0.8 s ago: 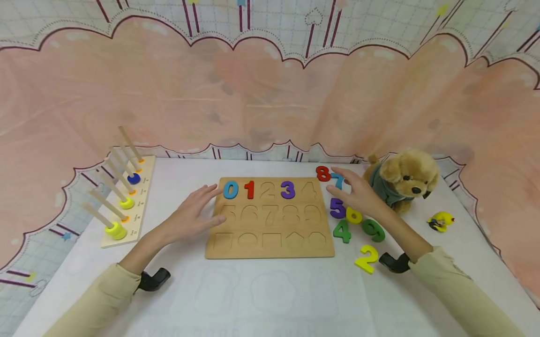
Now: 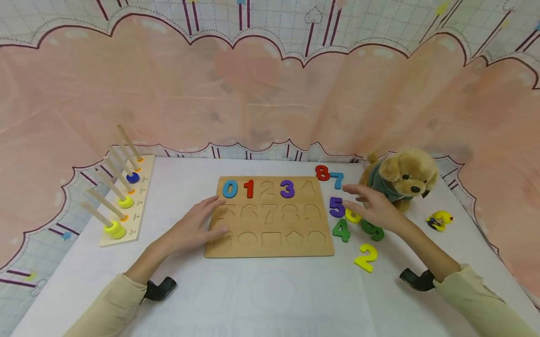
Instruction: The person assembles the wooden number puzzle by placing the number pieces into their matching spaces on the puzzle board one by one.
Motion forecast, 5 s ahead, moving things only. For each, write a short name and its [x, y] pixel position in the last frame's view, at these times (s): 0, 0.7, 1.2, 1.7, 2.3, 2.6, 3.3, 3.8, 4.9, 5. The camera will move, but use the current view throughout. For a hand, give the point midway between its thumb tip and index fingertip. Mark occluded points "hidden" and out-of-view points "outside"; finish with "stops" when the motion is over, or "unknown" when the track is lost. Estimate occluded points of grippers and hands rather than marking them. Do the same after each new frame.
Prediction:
right hand: [337, 196] [341, 200] [340, 198] [336, 199] [336, 200] [339, 194] [326, 182] [323, 175] [317, 174] [317, 174]

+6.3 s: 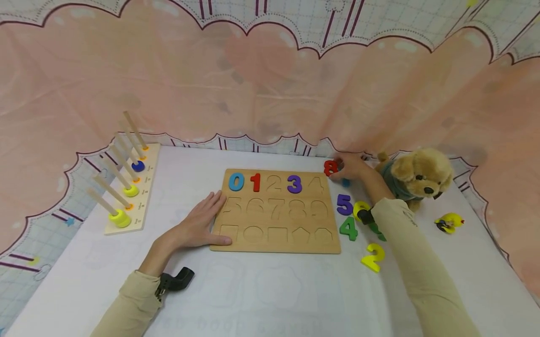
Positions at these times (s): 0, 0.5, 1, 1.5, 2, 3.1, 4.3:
red wooden number 8: [331, 168] [329, 167] [303, 198] [298, 210] stops
right hand: [325, 169] [323, 169] [296, 201] [292, 212] [291, 212] [290, 210] [350, 215]

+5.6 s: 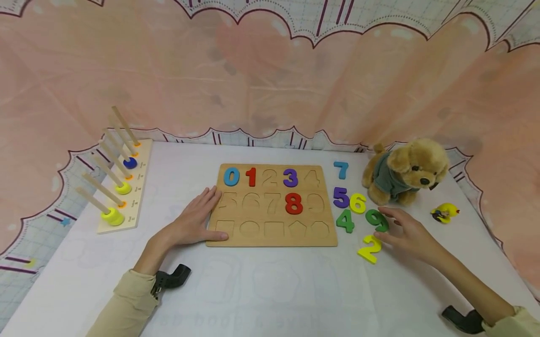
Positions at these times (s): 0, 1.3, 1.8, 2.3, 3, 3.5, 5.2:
green wooden number 9: [377, 220] [377, 220] [377, 220] [377, 221] [377, 221] [377, 219] [319, 203]
right hand: [370, 221] [366, 221] [365, 220] [369, 220] [371, 220] [370, 219] [312, 205]

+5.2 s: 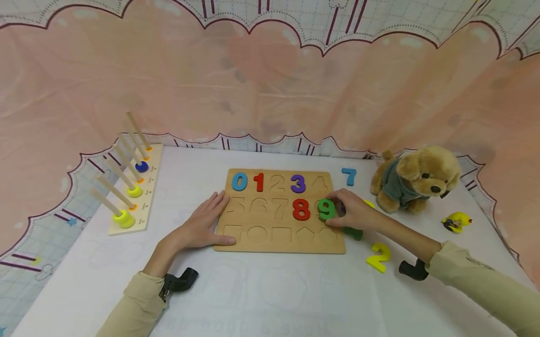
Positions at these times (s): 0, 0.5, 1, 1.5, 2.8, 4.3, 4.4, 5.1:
right hand: [320, 211] [318, 211] [316, 210] [322, 205] [364, 231] [369, 256] stops

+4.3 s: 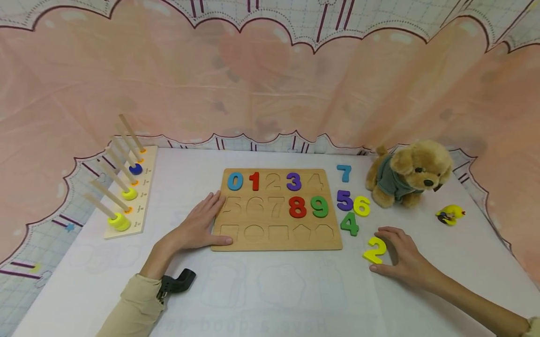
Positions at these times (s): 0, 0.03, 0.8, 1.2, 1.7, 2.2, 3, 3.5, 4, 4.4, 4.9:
yellow wooden number 2: [375, 251] [375, 251] [376, 250] [375, 249] [345, 221] [286, 190] [273, 181] stops
right hand: [365, 251] [365, 251] [365, 251] [364, 248] [335, 222] [279, 193] [266, 183] [264, 183] [266, 183] [281, 159] [318, 154]

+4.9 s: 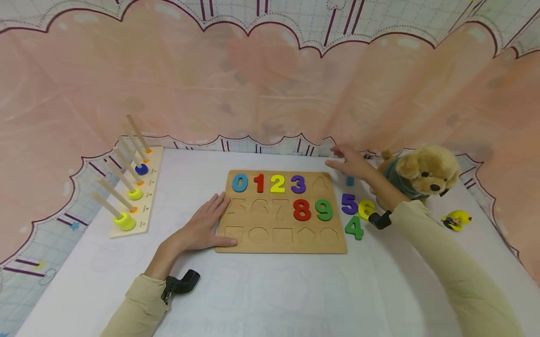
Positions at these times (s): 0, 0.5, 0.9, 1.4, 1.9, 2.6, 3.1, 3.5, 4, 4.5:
green wooden number 4: [354, 227] [354, 227] [354, 227] [354, 227] [354, 228] [354, 227] [354, 226] [347, 196] [328, 185] [321, 183]
right hand: [323, 157] [330, 183] [342, 216] [350, 226] [347, 230] [348, 236] [348, 235] [341, 203] [321, 191] [315, 191]

